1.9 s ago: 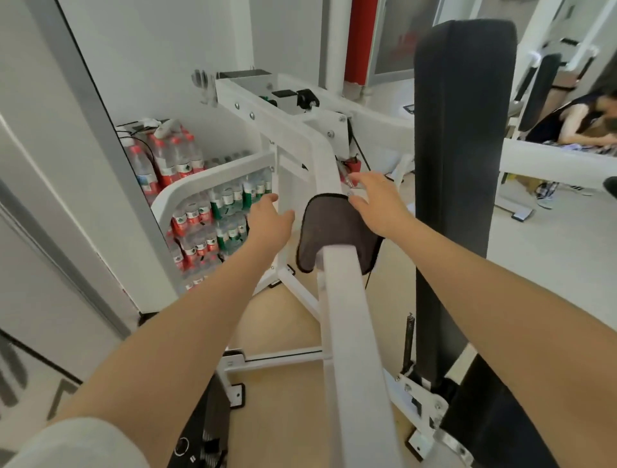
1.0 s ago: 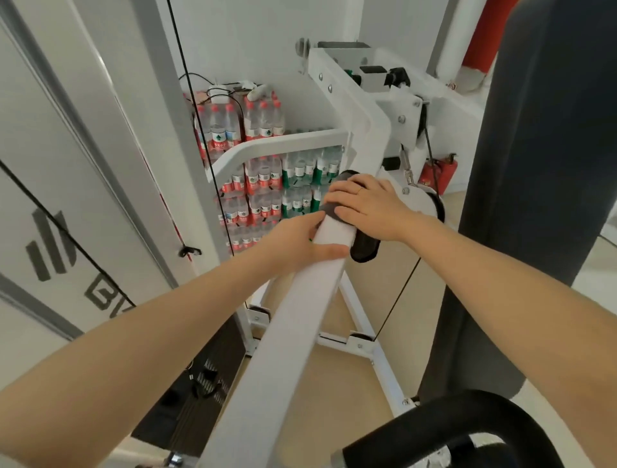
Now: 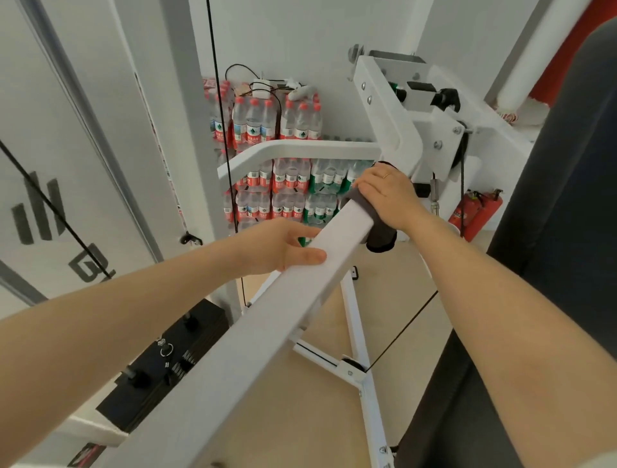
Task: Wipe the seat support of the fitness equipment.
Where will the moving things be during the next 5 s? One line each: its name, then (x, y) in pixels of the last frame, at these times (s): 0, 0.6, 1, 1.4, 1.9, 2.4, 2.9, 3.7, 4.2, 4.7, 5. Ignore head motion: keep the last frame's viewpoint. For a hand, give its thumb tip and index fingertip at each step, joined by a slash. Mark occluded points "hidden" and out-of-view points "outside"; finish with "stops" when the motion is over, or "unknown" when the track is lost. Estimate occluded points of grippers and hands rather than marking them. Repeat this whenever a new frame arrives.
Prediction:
dark gray cleaning cloth with yellow underside: (374, 206) (352, 235) (279, 324) (250, 361) (215, 398) (240, 390) (248, 375) (310, 290) (308, 287) (352, 236) (363, 217)
left hand: (329, 251)/(337, 234) (295, 317)/(297, 261) (225, 393)/(236, 353) outside/(149, 436) outside outside outside/(138, 375) (222, 413)/(160, 377) (303, 330)/(252, 294) (335, 272)/(296, 245) (334, 271)/(297, 241)
right hand: (363, 179)/(354, 182) (359, 249)/(323, 205) (269, 367)/(229, 299) (227, 432)/(197, 336) outside/(146, 386) (169, 369)/(182, 353) (197, 351)/(193, 338) (288, 283)/(277, 248) (302, 299)/(282, 256) (346, 224)/(329, 200) (361, 194)/(345, 182)

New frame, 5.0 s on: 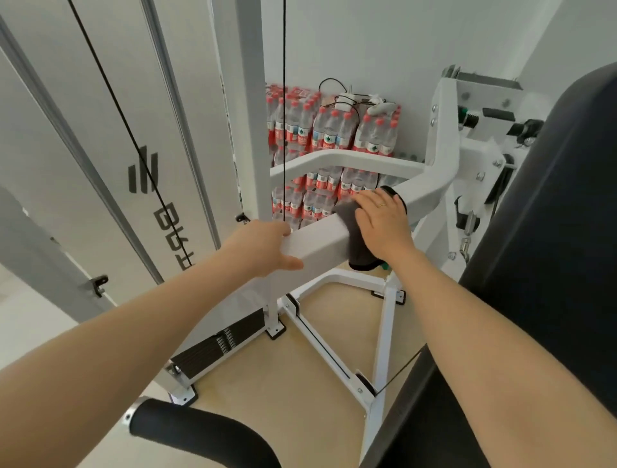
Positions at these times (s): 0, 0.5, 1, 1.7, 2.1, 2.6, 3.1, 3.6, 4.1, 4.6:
dark gray cleaning cloth with yellow underside: (364, 227) (327, 242) (316, 250) (198, 312) (196, 316) (71, 325) (120, 413) (141, 397) (142, 396) outside
left hand: (303, 258)/(287, 229) (304, 257)/(291, 225) (292, 263)/(269, 225) (115, 353)/(111, 312) (55, 392)/(70, 326) (23, 393)/(26, 315) (52, 386)/(79, 333) (53, 392)/(76, 334) (46, 397)/(68, 337) outside
right hand: (360, 204)/(354, 192) (317, 226)/(312, 215) (300, 228)/(298, 222) (158, 294)/(171, 273) (151, 285)/(161, 276) (80, 287)/(118, 279) (94, 377)/(126, 350) (98, 384)/(148, 379) (118, 372)/(142, 350) outside

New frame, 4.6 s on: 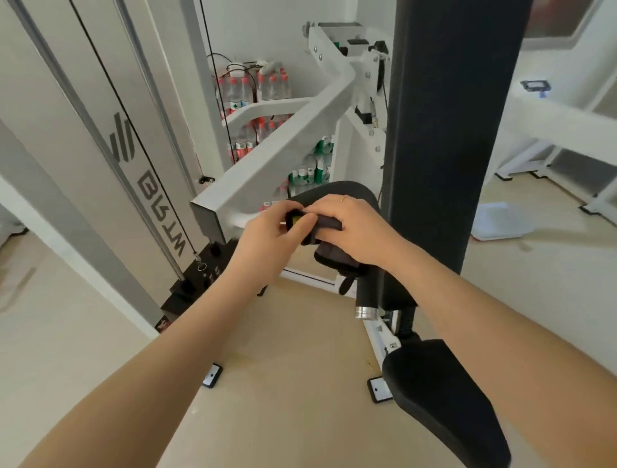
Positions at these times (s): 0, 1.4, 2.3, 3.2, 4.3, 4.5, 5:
dark gray cleaning cloth with yellow underside: (330, 239) outside outside outside outside outside outside
left hand: (313, 215)/(310, 204) outside outside outside outside outside outside
right hand: (309, 227)/(295, 206) outside outside outside outside outside outside

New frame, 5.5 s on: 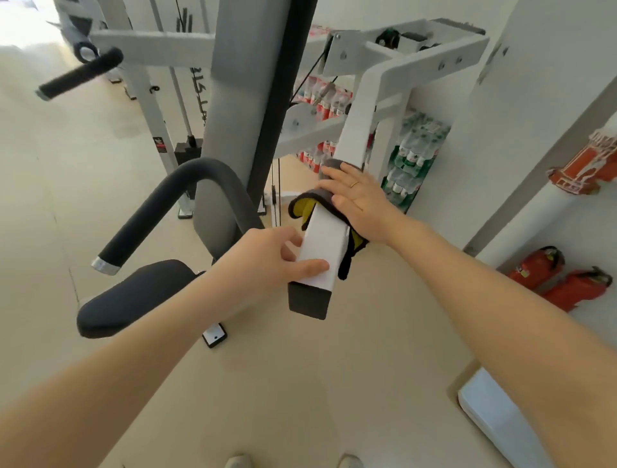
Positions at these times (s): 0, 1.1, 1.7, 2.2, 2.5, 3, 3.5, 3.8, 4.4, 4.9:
dark gray cleaning cloth with yellow underside: (330, 205) (345, 170) (343, 162) (349, 170) (347, 157) (346, 152) (346, 141) (352, 163) (357, 157) (365, 132)
left hand: (327, 260)/(307, 242) (350, 231)/(310, 203) (350, 224)/(324, 183) (356, 165)/(339, 155) (348, 167)/(341, 166) (352, 196)/(322, 178) (351, 196)/(332, 201) (356, 194)/(334, 182) (364, 177)/(331, 162) (366, 169)/(336, 145)
right hand: (332, 190)/(315, 179) (348, 160)/(331, 147) (344, 152)/(341, 134) (351, 182)/(345, 185) (348, 156)/(363, 153) (339, 151)/(368, 133) (337, 139)/(367, 117) (353, 164)/(329, 150) (342, 141)/(322, 143) (343, 120)/(330, 114)

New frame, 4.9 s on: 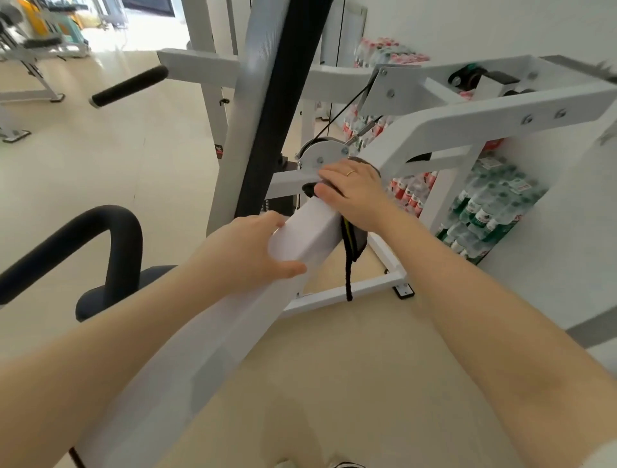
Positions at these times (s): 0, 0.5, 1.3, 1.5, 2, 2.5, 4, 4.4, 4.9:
dark gray cleaning cloth with yellow underside: (349, 201) (371, 181) (422, 141) (408, 144) (450, 130) (454, 125) (570, 106) (567, 107) (552, 103)
left hand: (308, 260)/(290, 215) (329, 238)/(311, 198) (379, 174)/(354, 159) (388, 162)/(361, 148) (414, 136)/(393, 118) (416, 134)/(398, 119) (528, 116)/(521, 91) (518, 120)/(518, 106) (528, 97)/(528, 81)
right hand: (313, 184)/(311, 170) (354, 152)/(343, 153) (418, 107)/(402, 116) (397, 127)/(377, 130) (450, 101)/(437, 100) (451, 109)/(445, 99) (560, 102)/(562, 86) (564, 98)/(555, 88) (548, 94)/(533, 90)

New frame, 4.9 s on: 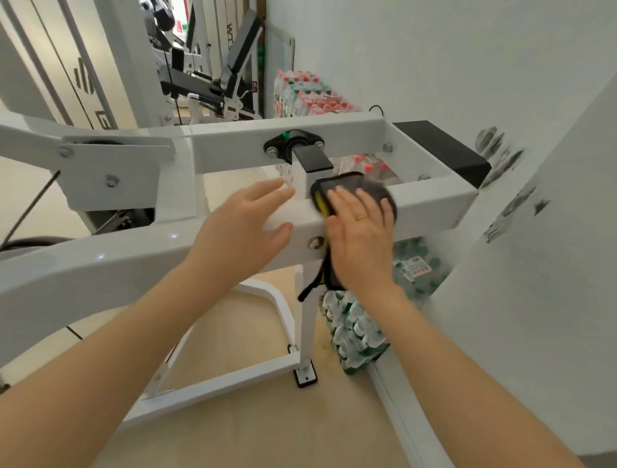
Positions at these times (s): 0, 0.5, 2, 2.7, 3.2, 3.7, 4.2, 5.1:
dark gray cleaning cloth with yellow underside: (349, 220) (215, 248) (215, 203) (132, 160) (117, 161) (126, 161) (122, 182) (148, 157)
left hand: (287, 219)/(291, 187) (134, 244)/(131, 227) (101, 156)/(118, 134) (68, 147)/(75, 132) (36, 138)/(74, 139) (31, 134)/(71, 133) outside/(62, 136) (69, 167)/(48, 130)
right hand: (332, 209)/(329, 192) (160, 222)/(171, 192) (169, 180)/(182, 145) (106, 145)/(86, 120) (119, 169)/(97, 163) (142, 165)/(93, 163) (121, 182)/(94, 201) (55, 136)/(86, 144)

